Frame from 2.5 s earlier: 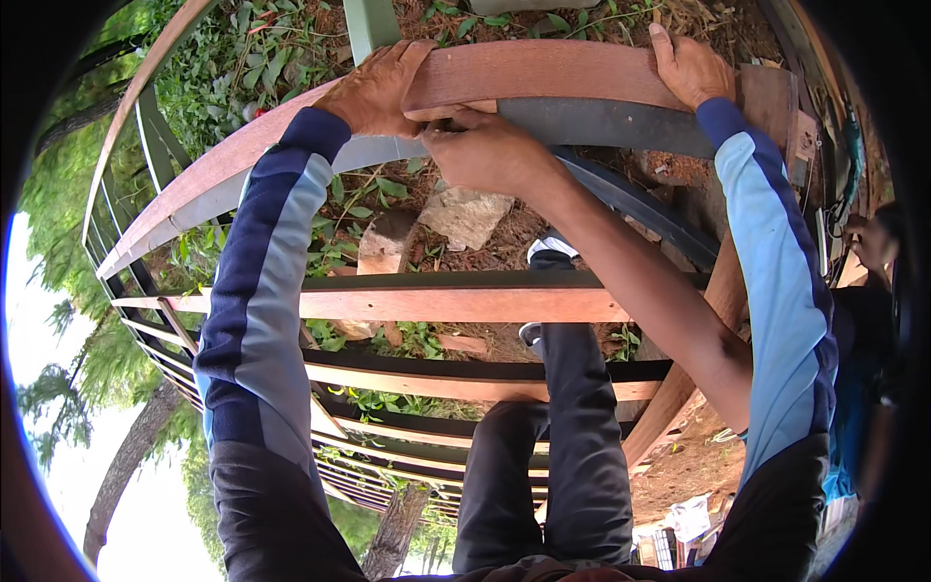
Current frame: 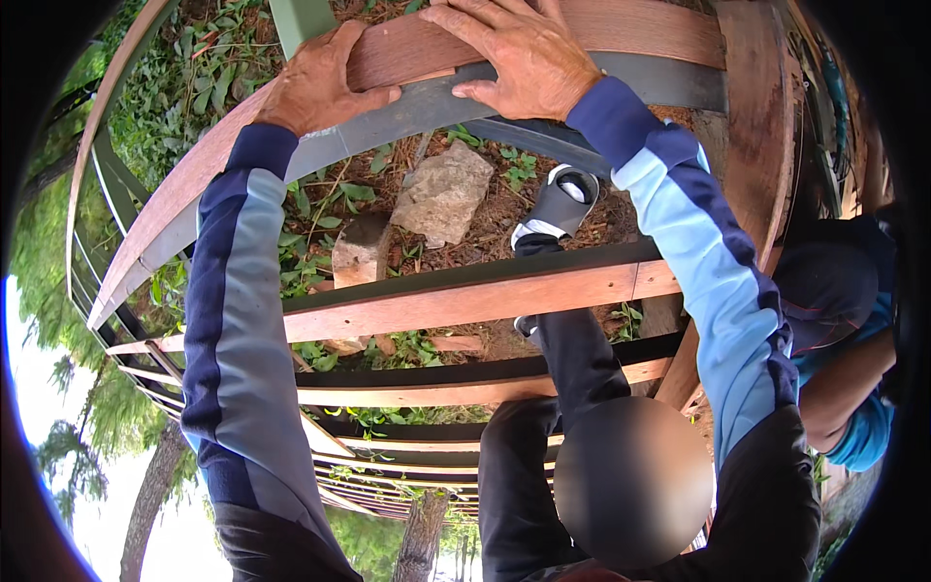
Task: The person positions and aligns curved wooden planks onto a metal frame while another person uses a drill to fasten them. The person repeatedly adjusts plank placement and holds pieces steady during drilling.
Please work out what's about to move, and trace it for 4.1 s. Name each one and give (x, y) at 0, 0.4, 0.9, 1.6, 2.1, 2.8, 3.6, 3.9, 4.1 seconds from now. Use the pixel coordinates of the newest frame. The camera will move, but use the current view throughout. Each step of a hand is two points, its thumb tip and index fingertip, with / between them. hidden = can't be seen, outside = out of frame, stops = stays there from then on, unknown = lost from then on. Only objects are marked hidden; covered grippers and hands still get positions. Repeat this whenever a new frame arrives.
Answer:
long reddish wooden plank: (381, 54) (379, 51) (284, 103) (338, 73) (341, 79) (360, 68) (343, 79) stops
left hand: (390, 90)/(365, 27) (392, 92)/(365, 25) (389, 135)/(342, 107) (309, 51)/(288, 53) (359, 61)/(311, 86) (356, 58)/(312, 80) (308, 59)/(321, 63) (309, 60)/(318, 67) (312, 56)/(315, 70)
right hand: (467, 82)/(445, 2) (465, 62)/outside (457, 62)/outside (428, 44)/outside (436, 52)/(443, 10) (436, 58)/(453, 9) (476, 72)/(447, 5) (474, 73)/(444, 8) (476, 74)/(439, 12)

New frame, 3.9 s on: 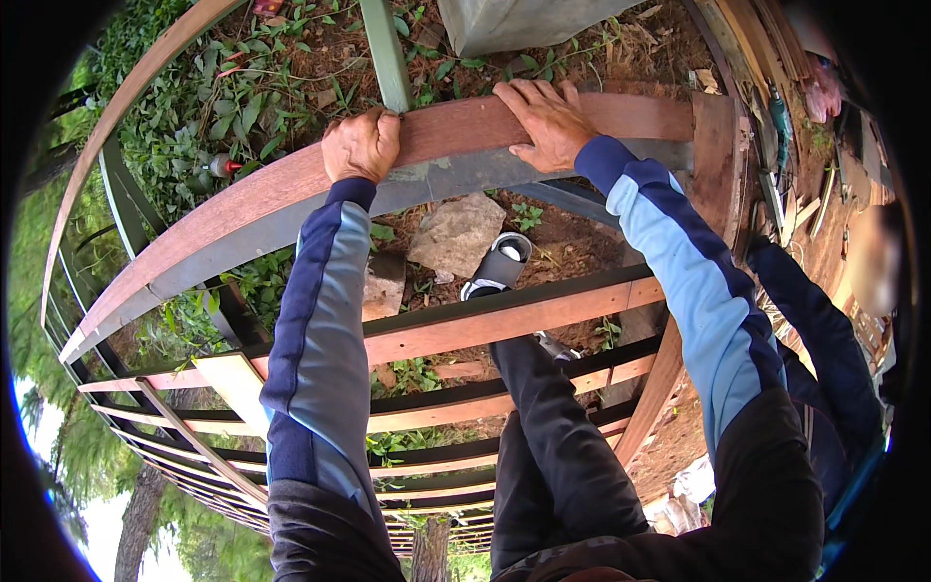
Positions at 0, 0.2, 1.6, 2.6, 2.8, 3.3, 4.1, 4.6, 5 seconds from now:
long reddish wooden plank: (410, 135) (412, 135) (415, 133) (397, 128) (420, 125) (423, 124) (364, 137) (381, 122) (376, 118)
left hand: (388, 112)/(383, 118) (390, 110)/(379, 120) (383, 114)/(373, 127) (301, 156)/(303, 137) (301, 163)/(299, 138) (307, 171)/(293, 142) (288, 196)/(267, 149) (291, 197)/(261, 152) (297, 188)/(262, 143)
right hand: (517, 144)/(500, 87) (518, 145)/(495, 90) (502, 315)/(501, 290) (520, 303)/(519, 274) (521, 301)/(519, 276) (518, 303)/(517, 276) (498, 298)/(513, 284) (504, 280)/(524, 280) (509, 269)/(519, 269)

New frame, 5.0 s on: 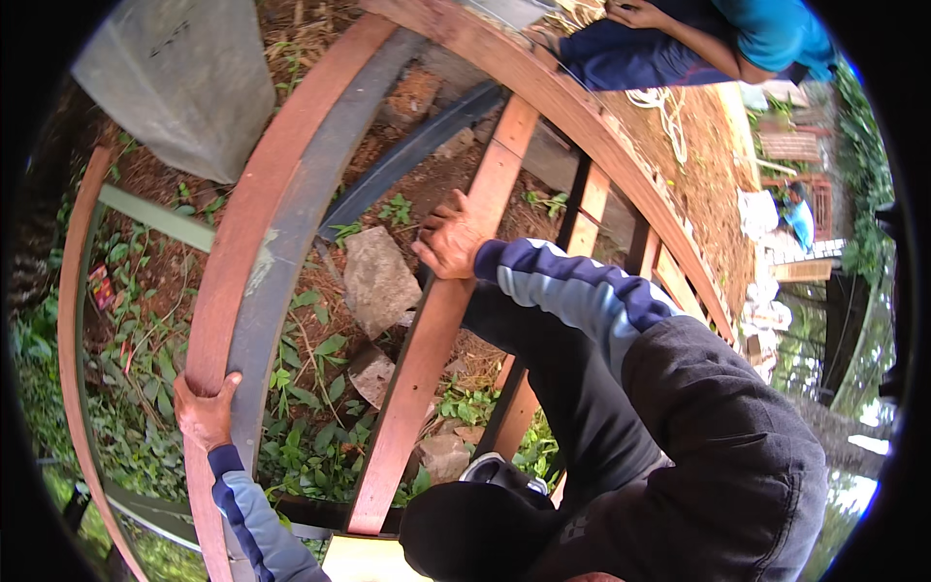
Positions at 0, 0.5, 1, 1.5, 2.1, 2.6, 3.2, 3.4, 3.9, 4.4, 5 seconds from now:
long reddish wooden plank: (227, 276) (208, 251) (213, 267) (229, 256) (224, 289) (222, 295) (220, 299) (221, 296) (220, 288) (215, 264) (216, 270)
right hand: (418, 250)/(429, 243) (401, 257)/(412, 249) (405, 254)/(417, 244) (411, 251)/(421, 246) (406, 284)/(407, 269) (403, 309)/(411, 296) (406, 304)/(413, 292) (406, 303)/(414, 292) (404, 306)/(415, 293) (390, 305)/(407, 295) (387, 297)/(401, 289)

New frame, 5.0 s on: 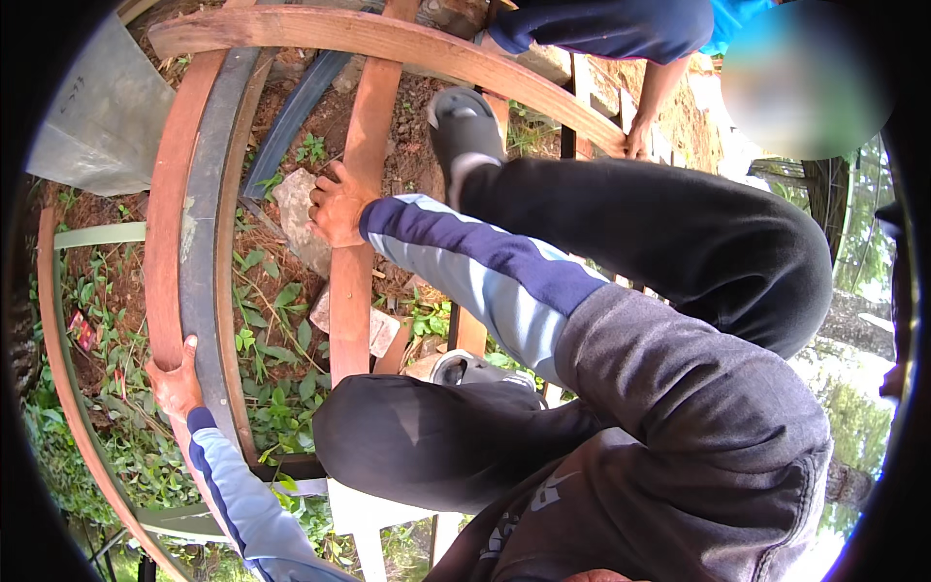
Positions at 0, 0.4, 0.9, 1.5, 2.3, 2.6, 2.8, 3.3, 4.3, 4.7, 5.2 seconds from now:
long reddish wooden plank: (163, 262) (162, 264) (158, 225) (152, 234) (167, 276) (167, 275) (167, 277) (167, 291) stops
right hand: (312, 226)/(325, 216) (316, 230)/(323, 214) (266, 331)/(269, 314) (482, 390)/(457, 350) (366, 270)/(343, 261) (325, 253)/(302, 248) (314, 249)/(293, 241) (334, 255)/(310, 248) (337, 259)/(324, 253) stops

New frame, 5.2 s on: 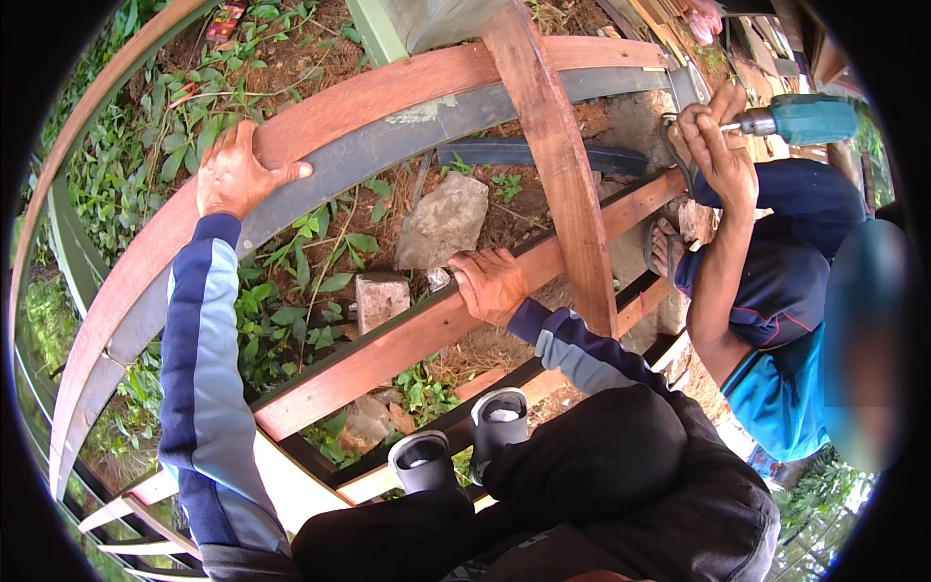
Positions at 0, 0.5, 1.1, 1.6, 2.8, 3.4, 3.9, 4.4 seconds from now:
long reddish wooden plank: (335, 109) (336, 111) (354, 101) (362, 99) (351, 104) (345, 107) (353, 100) (353, 98)
right hand: (459, 277)/(456, 261) (453, 286)/(454, 264) (450, 287)/(449, 264) (447, 288)/(447, 265) (443, 290)/(446, 268) stops

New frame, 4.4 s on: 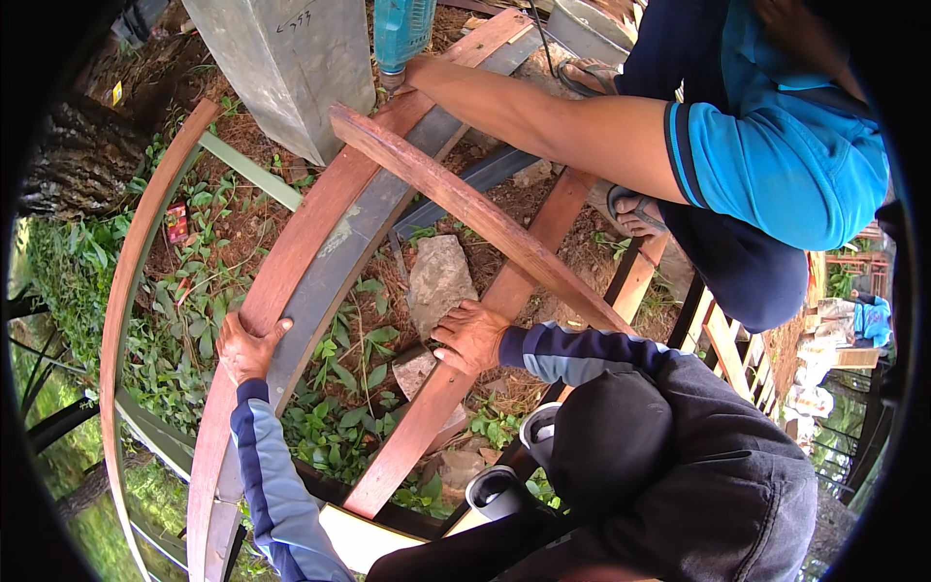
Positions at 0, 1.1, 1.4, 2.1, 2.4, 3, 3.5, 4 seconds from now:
long reddish wooden plank: (298, 240) (293, 250) (292, 251) (293, 252) (291, 261) (288, 264) stops
right hand: (440, 355)/(444, 336) (445, 353)/(440, 332) (444, 353)/(441, 333) (445, 352)/(443, 334) (339, 252)/(331, 230) (296, 206)/(318, 195) stops

